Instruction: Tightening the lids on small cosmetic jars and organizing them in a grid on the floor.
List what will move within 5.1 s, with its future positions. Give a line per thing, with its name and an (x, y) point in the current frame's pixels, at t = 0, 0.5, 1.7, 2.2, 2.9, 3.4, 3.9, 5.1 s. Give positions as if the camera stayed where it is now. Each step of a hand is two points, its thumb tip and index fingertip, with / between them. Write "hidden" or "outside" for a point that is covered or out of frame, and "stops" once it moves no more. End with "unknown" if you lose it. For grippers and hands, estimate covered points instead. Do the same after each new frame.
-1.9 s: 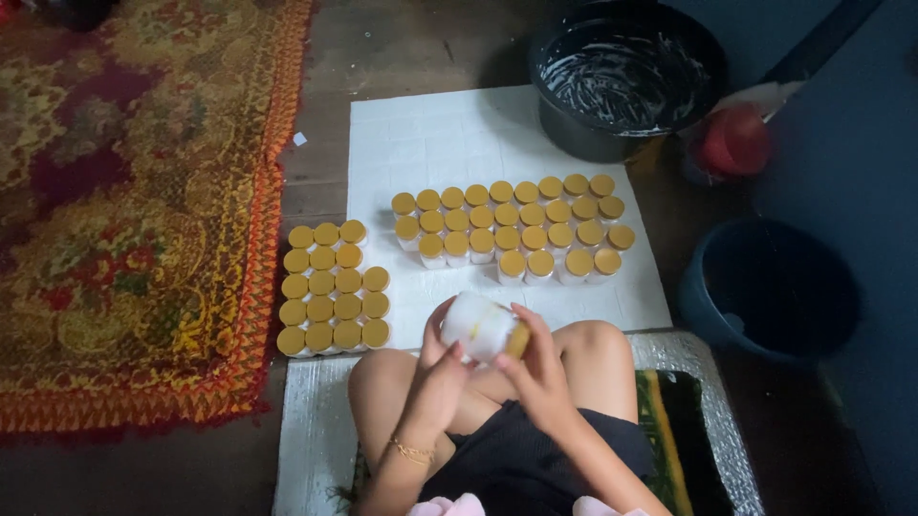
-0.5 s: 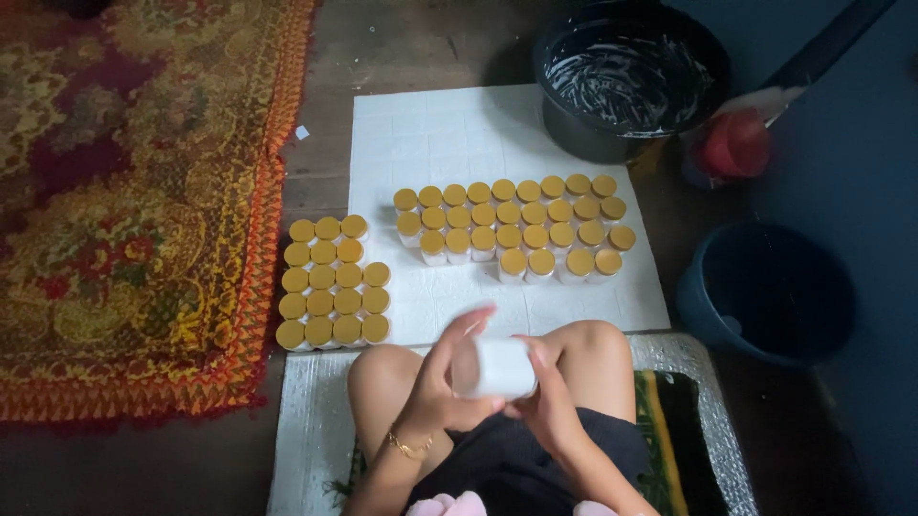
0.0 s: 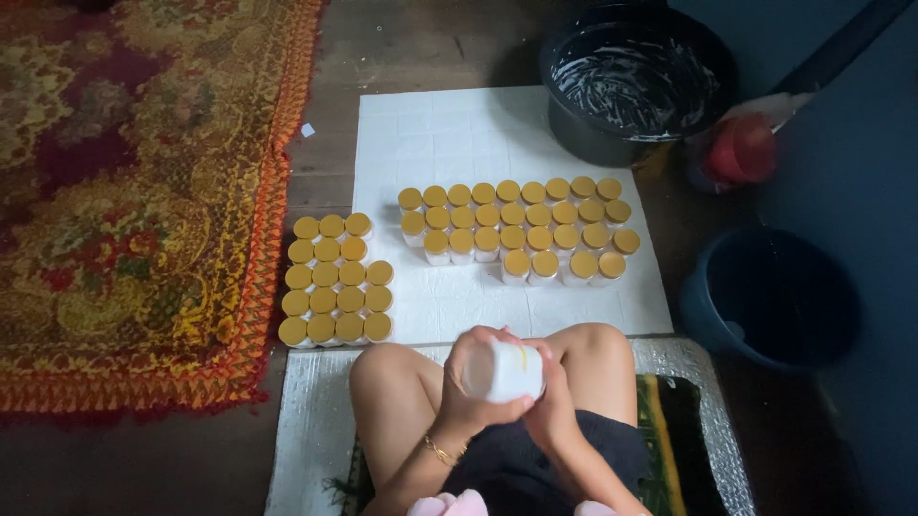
small white jar with gold lid: (502, 371) (516, 374) (372, 241) (375, 250) stops
small white jar with gold lid: (413, 228) (413, 228) (413, 228) (407, 221) (406, 220) (485, 334) (505, 354) (490, 371)
left hand: (525, 402)/(498, 344) (502, 369)/(492, 342) unknown
right hand: (545, 355)/(513, 348) (533, 393)/(550, 351) (368, 249)/(366, 235) (396, 222)/(391, 206) (402, 236)/(402, 210) (492, 323)/(493, 309) (492, 379)/(517, 326) (515, 411)/(505, 376)

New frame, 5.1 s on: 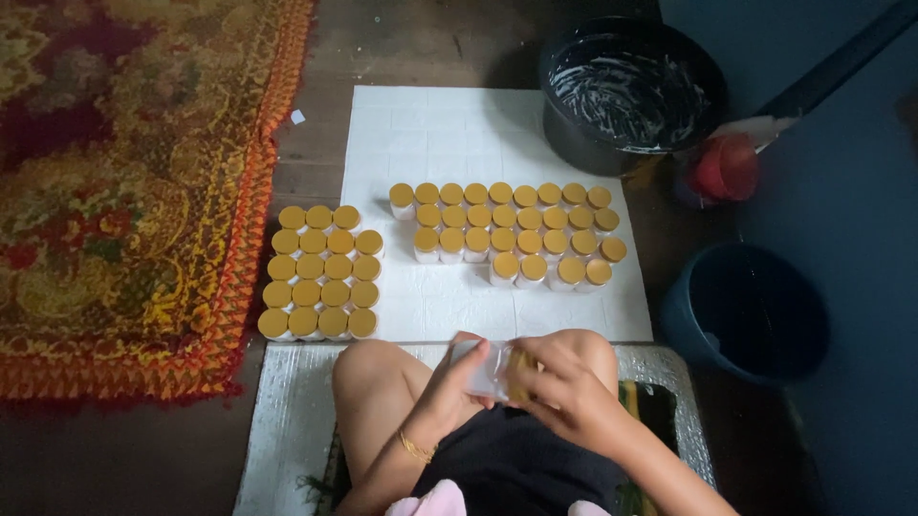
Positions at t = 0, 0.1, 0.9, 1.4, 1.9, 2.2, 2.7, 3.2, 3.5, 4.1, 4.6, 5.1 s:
small white jar with gold lid: (493, 371) (496, 390) (504, 396) (509, 386) (498, 367) (497, 387) (497, 388) (499, 379) (499, 378) (497, 385) stops
left hand: (483, 350)/(487, 349) (481, 351)/(500, 361) (484, 364)/(497, 368) (494, 370)/(493, 362) (504, 377)/(485, 345) (521, 420)/(483, 351) (480, 353)/(497, 379) (474, 355)/(496, 368) (474, 355)/(497, 364) (478, 362)/(493, 367) (472, 358)/(493, 368) (487, 370)/(493, 368)
right hand: (520, 411)/(512, 375) (529, 425)/(514, 420) (520, 352)/(525, 375) (528, 390)/(521, 356) (526, 355)/(509, 341) (526, 357)/(508, 358) (502, 393)/(497, 370) (527, 418)/(503, 371) (529, 409)/(508, 369) (520, 411)/(511, 359) (522, 417)/(506, 367) (524, 385)/(520, 372)

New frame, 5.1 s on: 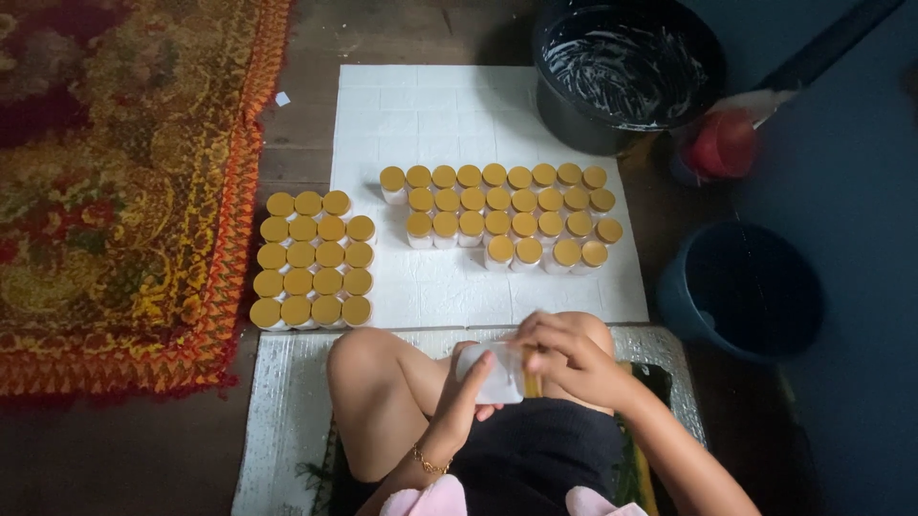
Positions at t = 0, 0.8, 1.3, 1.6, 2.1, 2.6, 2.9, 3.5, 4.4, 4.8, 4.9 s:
small white jar with gold lid: (498, 373) (499, 366) (507, 340) (504, 347) (498, 332) (495, 328) (503, 335) (500, 346) (493, 354) (504, 367) (498, 352)
left hand: (485, 355)/(491, 353) (482, 358)/(489, 348) (470, 348)/(481, 310) (514, 354)/(490, 324) (476, 317)/(485, 298) (487, 351)/(472, 291) (483, 347)/(488, 312) (467, 345)/(485, 301) (465, 340)/(485, 333) (501, 406)/(507, 350) (484, 369)/(484, 319)
right hand: (522, 371)/(518, 357) (522, 385)/(509, 335) (530, 354)/(530, 315) (538, 348)/(528, 324) (520, 353)/(525, 303) (526, 339)/(523, 308) (531, 350)/(536, 308) (518, 355)/(515, 316) (511, 368)/(519, 330) (534, 347)/(516, 340) (520, 360)/(520, 332)

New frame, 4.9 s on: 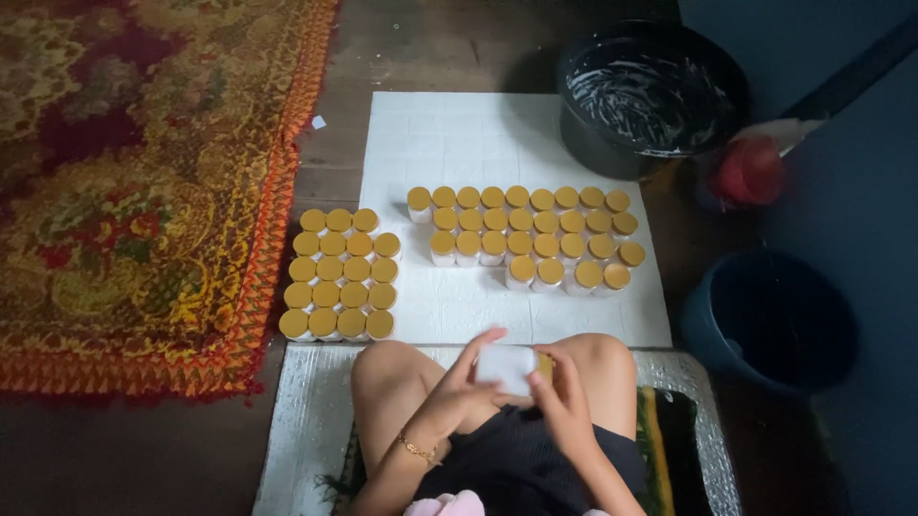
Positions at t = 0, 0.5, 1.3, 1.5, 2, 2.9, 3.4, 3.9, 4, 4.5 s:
small white jar with gold lid: (512, 370) (506, 371) (512, 375) (505, 360) (513, 377) (504, 334) (508, 361) (516, 351) (518, 361) (523, 358)
left hand: (497, 385)/(498, 336) (514, 378)/(500, 348) (509, 411)/(517, 348) (483, 367)/(488, 322) (527, 408)/(519, 359) (497, 351)/(484, 302) (521, 391)/(501, 336) (493, 319)/(499, 312) (505, 330)/(502, 319) (519, 393)/(505, 324)
right hand: (534, 379)/(535, 351) (536, 355)/(515, 353) (547, 348)/(522, 348) (519, 383)/(533, 342) (549, 351)/(518, 350) (536, 347)/(531, 321) (554, 353)/(530, 335) (522, 368)/(537, 321) (518, 389)/(540, 336) (563, 357)/(542, 338)

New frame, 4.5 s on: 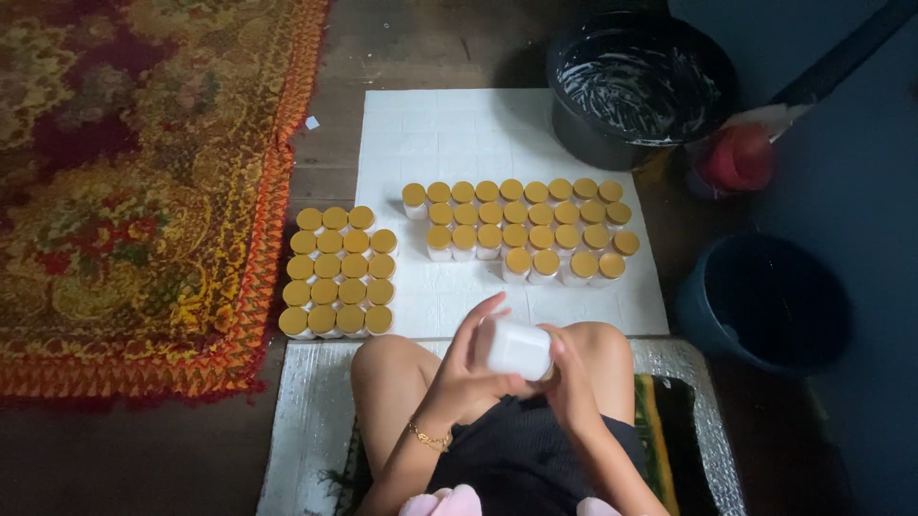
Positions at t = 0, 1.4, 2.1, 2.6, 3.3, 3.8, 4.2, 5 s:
small white jar with gold lid: (516, 350) (509, 384) (513, 384) (513, 371) (523, 357) (514, 373) (512, 358) (503, 364)
left hand: (513, 383)/(498, 316) (528, 397)/(499, 355) (521, 403)/(499, 361) (482, 366)/(495, 332) (520, 382)/(508, 329) (532, 390)/(501, 352) (483, 345)/(503, 328) (489, 359)/(492, 330)
right hand: (556, 348)/(535, 330) (545, 375)/(526, 357) (541, 386)/(532, 362) (529, 391)/(534, 348) (557, 366)/(549, 342) (553, 358)/(528, 356) (526, 381)/(533, 341) (524, 382)/(526, 346)

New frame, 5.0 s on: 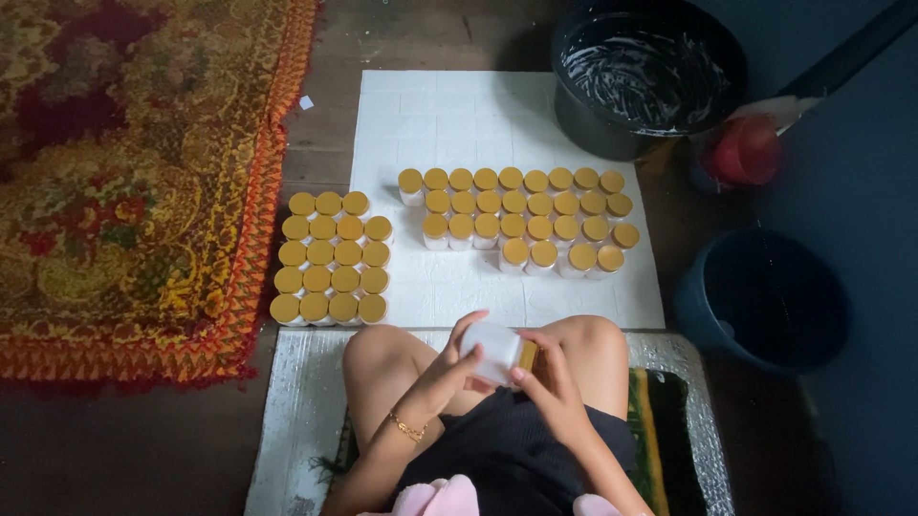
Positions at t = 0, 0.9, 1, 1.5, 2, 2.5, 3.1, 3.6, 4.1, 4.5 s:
small white jar with gold lid: (498, 354) (496, 362) (492, 363) (512, 377) (510, 373) (509, 376) (509, 388) (512, 378) stops
left hand: (483, 350)/(487, 319) (487, 359)/(487, 328) (487, 362)/(484, 326) (533, 397)/(508, 351) (490, 362)/(501, 335) (524, 409)/(499, 354) (503, 378)/(502, 354) (527, 411)/(516, 364) (517, 417)/(506, 348) (525, 414)/(502, 359)
right hand: (518, 373)/(521, 336) (515, 375)/(513, 336) (510, 382)/(509, 339) (552, 355)/(525, 347) (532, 384)/(531, 350) (545, 359)/(528, 347) (522, 396)/(528, 360) (539, 354)/(510, 368) (544, 364)/(519, 376) (545, 363)/(527, 357)

